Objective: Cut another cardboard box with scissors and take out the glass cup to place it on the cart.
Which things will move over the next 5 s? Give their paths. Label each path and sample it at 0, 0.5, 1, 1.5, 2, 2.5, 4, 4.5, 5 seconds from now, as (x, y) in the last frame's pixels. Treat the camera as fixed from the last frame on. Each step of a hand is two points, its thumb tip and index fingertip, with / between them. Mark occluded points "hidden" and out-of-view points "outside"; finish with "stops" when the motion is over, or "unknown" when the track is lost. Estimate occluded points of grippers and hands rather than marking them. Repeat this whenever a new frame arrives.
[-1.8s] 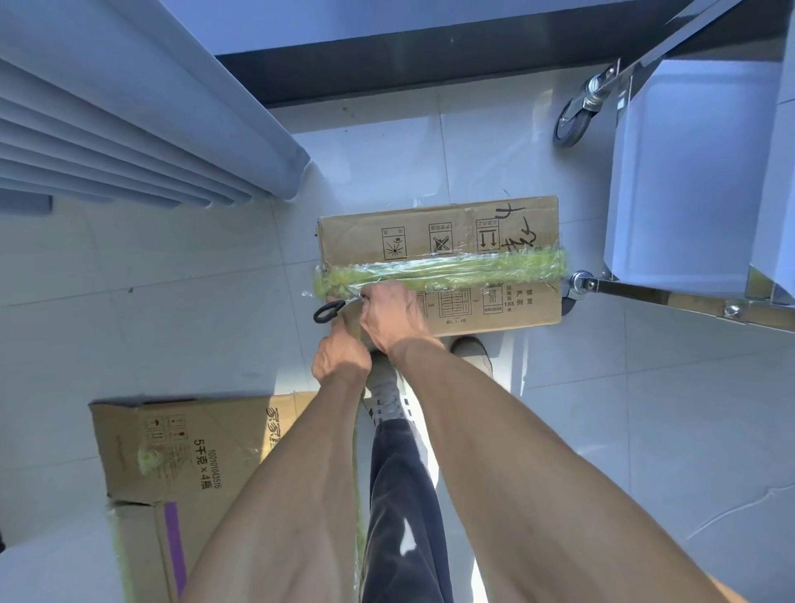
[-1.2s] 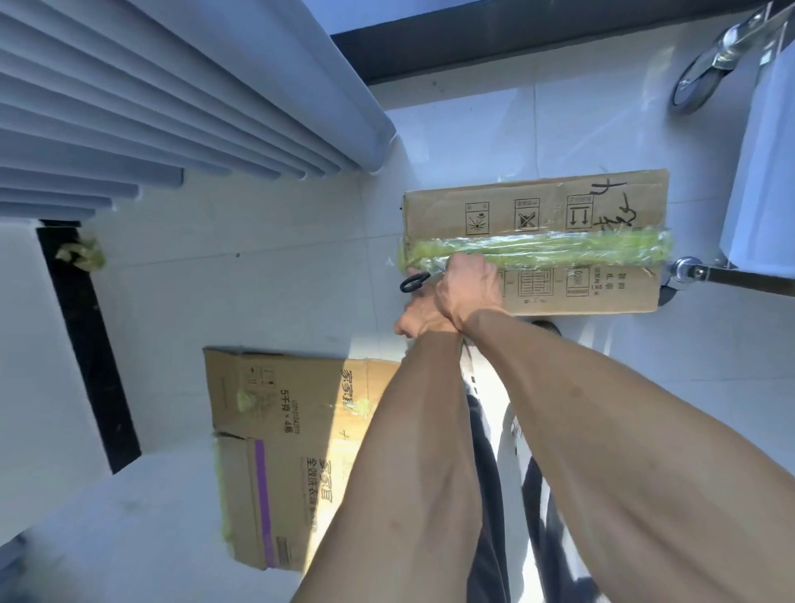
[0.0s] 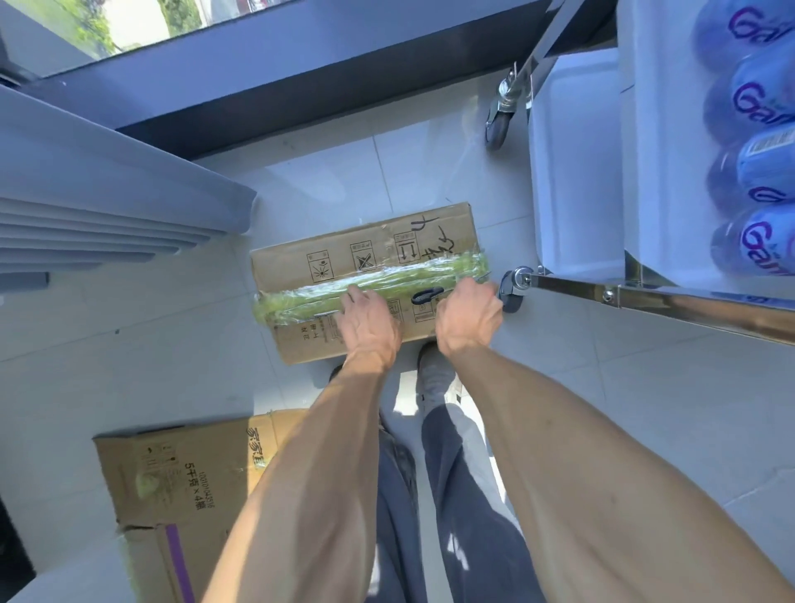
cardboard box with yellow-green tape: (370, 283) (373, 284) (369, 282) (372, 278) (374, 281) (373, 275) (379, 268) (365, 280) (350, 288)
black-handled scissors: (441, 293) (464, 292) (451, 305) (451, 287) (435, 297) (439, 312) (474, 286) (346, 332) (268, 341)
left hand: (379, 320)/(369, 308) (391, 309)/(397, 292) (388, 299)/(385, 280) (414, 289)/(416, 298) (398, 315)/(401, 314) (356, 285)/(374, 242) (391, 258)/(404, 244) (293, 307)/(275, 291) (240, 363)/(234, 349)
right hand: (468, 294)/(466, 297) (484, 304)/(484, 294) (469, 314)/(468, 310) (461, 306)/(459, 295) (450, 312)/(445, 308) (436, 330)/(452, 311) (470, 308)/(484, 292) (347, 349)/(346, 325) (267, 355)/(280, 330)

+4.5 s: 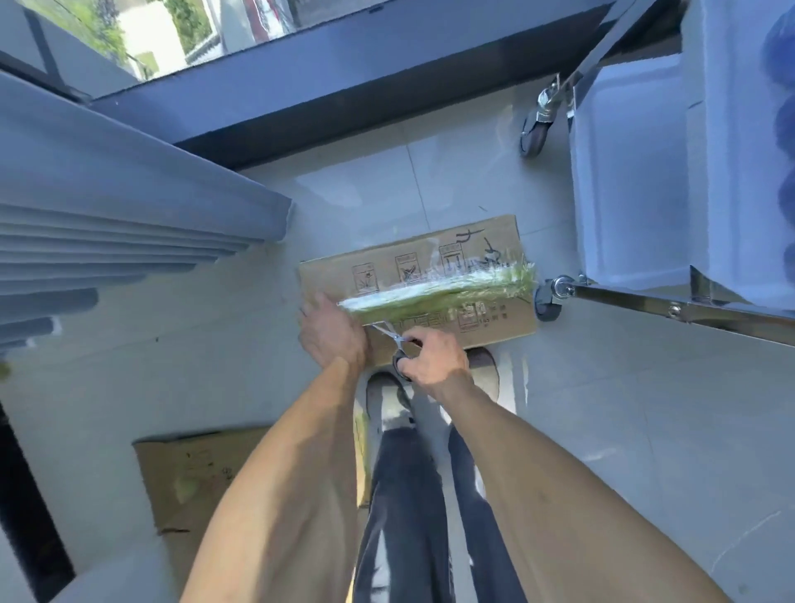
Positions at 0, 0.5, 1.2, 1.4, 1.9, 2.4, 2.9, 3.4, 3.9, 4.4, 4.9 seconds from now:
cardboard box with yellow-green tape: (419, 292) (404, 300) (407, 293) (411, 293) (380, 302) (403, 287) (414, 275) (414, 274) (418, 298) (425, 295) (425, 295)
black-handled scissors: (400, 344) (328, 350) (331, 345) (334, 338) (311, 285) (420, 274) (484, 289) (474, 272) (475, 329) (539, 384) (639, 528)
left hand: (345, 318)/(327, 303) (290, 373)/(282, 358) (322, 341)/(325, 347) (322, 346)/(326, 354) (307, 371)/(308, 365) (309, 292)/(307, 237) (386, 268)/(380, 238) (407, 298)/(404, 308) (422, 414)/(423, 408) (481, 363)/(474, 352) (600, 508)/(593, 474)
right hand: (402, 361)/(399, 337) (321, 366)/(331, 341) (318, 363)/(313, 351) (325, 359)/(322, 348) (284, 294)/(299, 293) (406, 297)/(419, 293) (482, 305)/(484, 302) (473, 286)/(482, 281) (493, 345)/(485, 342) (548, 416)/(553, 411) (647, 562)/(659, 564)

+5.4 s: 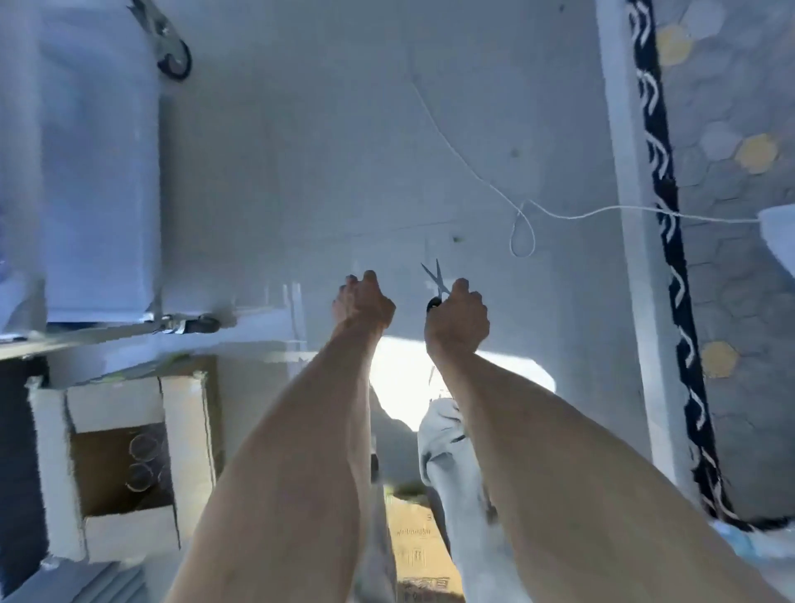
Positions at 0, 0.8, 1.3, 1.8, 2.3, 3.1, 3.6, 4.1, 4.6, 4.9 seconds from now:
cardboard box with yellow-green tape: (124, 468) (124, 468) (124, 468) (124, 468) (124, 468) (124, 468) (124, 468) (124, 468) (119, 472) (109, 479)
black-handled scissors: (441, 290) (711, 328) (746, 375) (747, 377) (747, 377) hidden hidden hidden hidden hidden
left hand: (372, 299)/(371, 279) (700, 266)/(710, 265) (722, 326)/(747, 314) (708, 280)/(732, 269) (493, 255)/(498, 232) (210, 397)/(203, 389) (149, 509)/(148, 503) (129, 496)/(141, 496) (152, 507)/(160, 508) (133, 546)/(135, 565)
right hand: (445, 297)/(455, 292) (726, 337)/(738, 332) (753, 396)/(749, 386) (743, 345)/(749, 335) (554, 290)/(546, 277) (257, 378)/(258, 372) (156, 464)/(162, 458) (115, 480)/(121, 470) (139, 462)/(146, 441) (125, 449)/(121, 423)

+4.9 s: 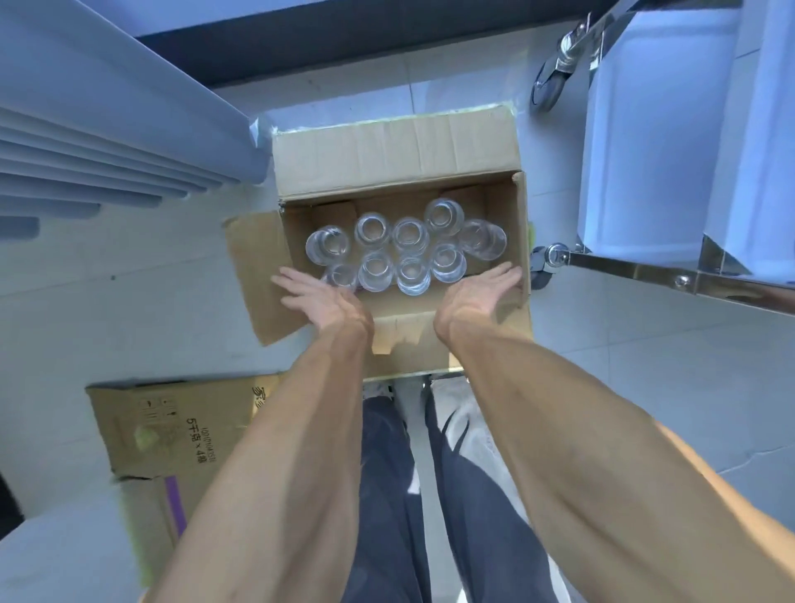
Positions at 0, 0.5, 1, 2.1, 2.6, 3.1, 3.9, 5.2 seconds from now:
cardboard box with yellow-green tape: (402, 246) (406, 247) (405, 248) (431, 339) (490, 384) (518, 412) (510, 393) (510, 393)
clear glass cup: (410, 236) (410, 236) (410, 236) (410, 236) (410, 236) (410, 236) (470, 330) (484, 327)
clear glass cup: (482, 239) (482, 239) (482, 239) (482, 239) (482, 239) (482, 239) (564, 360) (598, 388)
left hand: (328, 302)/(295, 294) (337, 288)/(308, 292) (364, 269)/(359, 261) (408, 407)/(416, 400) (470, 452)/(479, 439) (519, 466)/(515, 451) (518, 382)/(498, 369) (553, 406)/(529, 392)
right hand: (464, 296)/(485, 273) (464, 286)/(498, 266) (450, 275)/(448, 261) (473, 399)/(461, 389) (540, 441)/(522, 423) (560, 439)/(561, 426) (561, 367)/(556, 342) (590, 399)/(594, 373)

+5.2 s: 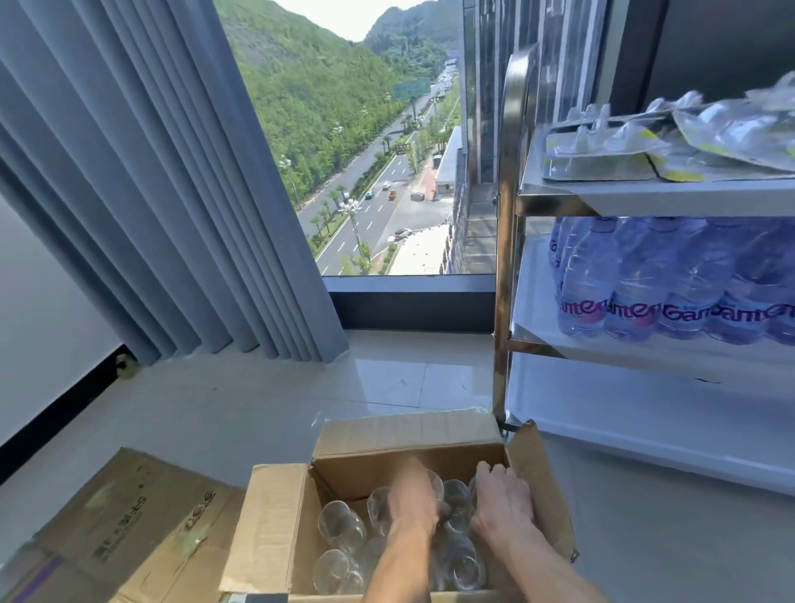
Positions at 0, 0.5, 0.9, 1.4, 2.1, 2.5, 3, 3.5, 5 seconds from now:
clear glass cup: (425, 495) (473, 451) (594, 442) (621, 463) (576, 412) (564, 390) (560, 381) (553, 371) (549, 368)
clear glass cup: (486, 497) (538, 470) (665, 476) (676, 476) (643, 412) (625, 397) (616, 391) (597, 382) (590, 375)
left hand: (435, 504)/(413, 474) (504, 454)/(463, 416) (631, 451)/(588, 423) (662, 469)/(615, 446) (603, 405)/(557, 381) (590, 392)/(557, 368) (579, 394)/(543, 364) (566, 364)/(548, 356) (402, 498)/(392, 492)
right hand: (476, 510)/(479, 473) (520, 467)/(540, 441) (639, 473)/(666, 439) (646, 456)/(693, 438) (615, 419)/(652, 391) (607, 406)/(643, 375) (591, 402)/(643, 383) (597, 396)/(623, 382) (435, 470)/(428, 459)

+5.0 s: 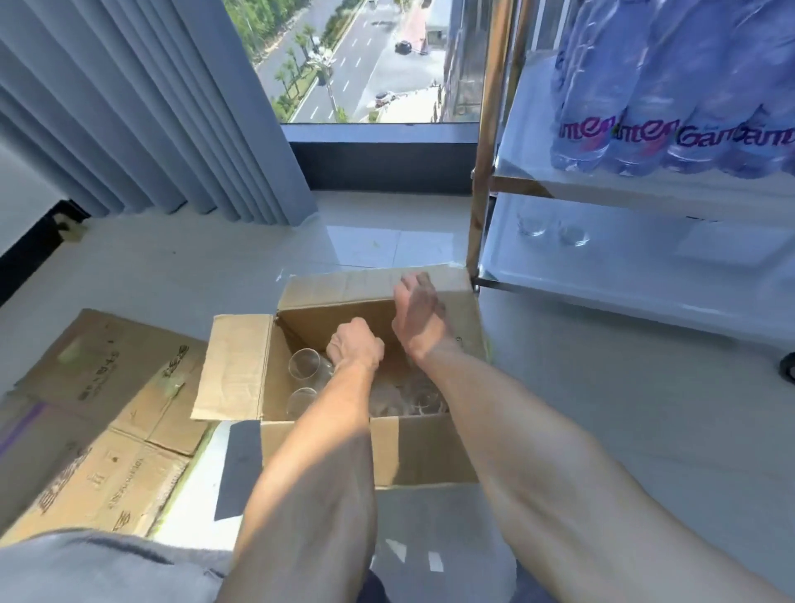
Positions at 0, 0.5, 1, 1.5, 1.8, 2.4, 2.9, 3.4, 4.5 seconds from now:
clear glass cup: hidden (346, 391) (338, 392) (365, 345) (424, 286) (591, 300) (646, 286) (611, 298) (552, 233)
clear glass cup: (426, 398) (416, 380) (417, 379) (427, 348) (495, 308) (736, 370) outside outside (608, 237)
left hand: (371, 340)/(361, 336) (371, 386)/(344, 350) (361, 412)/(337, 356) (381, 327)/(353, 293) (452, 276)/(399, 251) (569, 237)/(581, 267) (659, 225)/(640, 277) (612, 231)/(629, 281) (580, 239)/(537, 225)
right hand: (405, 314)/(398, 304) (412, 398)/(415, 392) (408, 384)/(422, 361) (412, 342)/(437, 318) (474, 295)/(526, 258) (715, 310)/(769, 294) outside/(766, 300) outside (583, 243)/(627, 231)

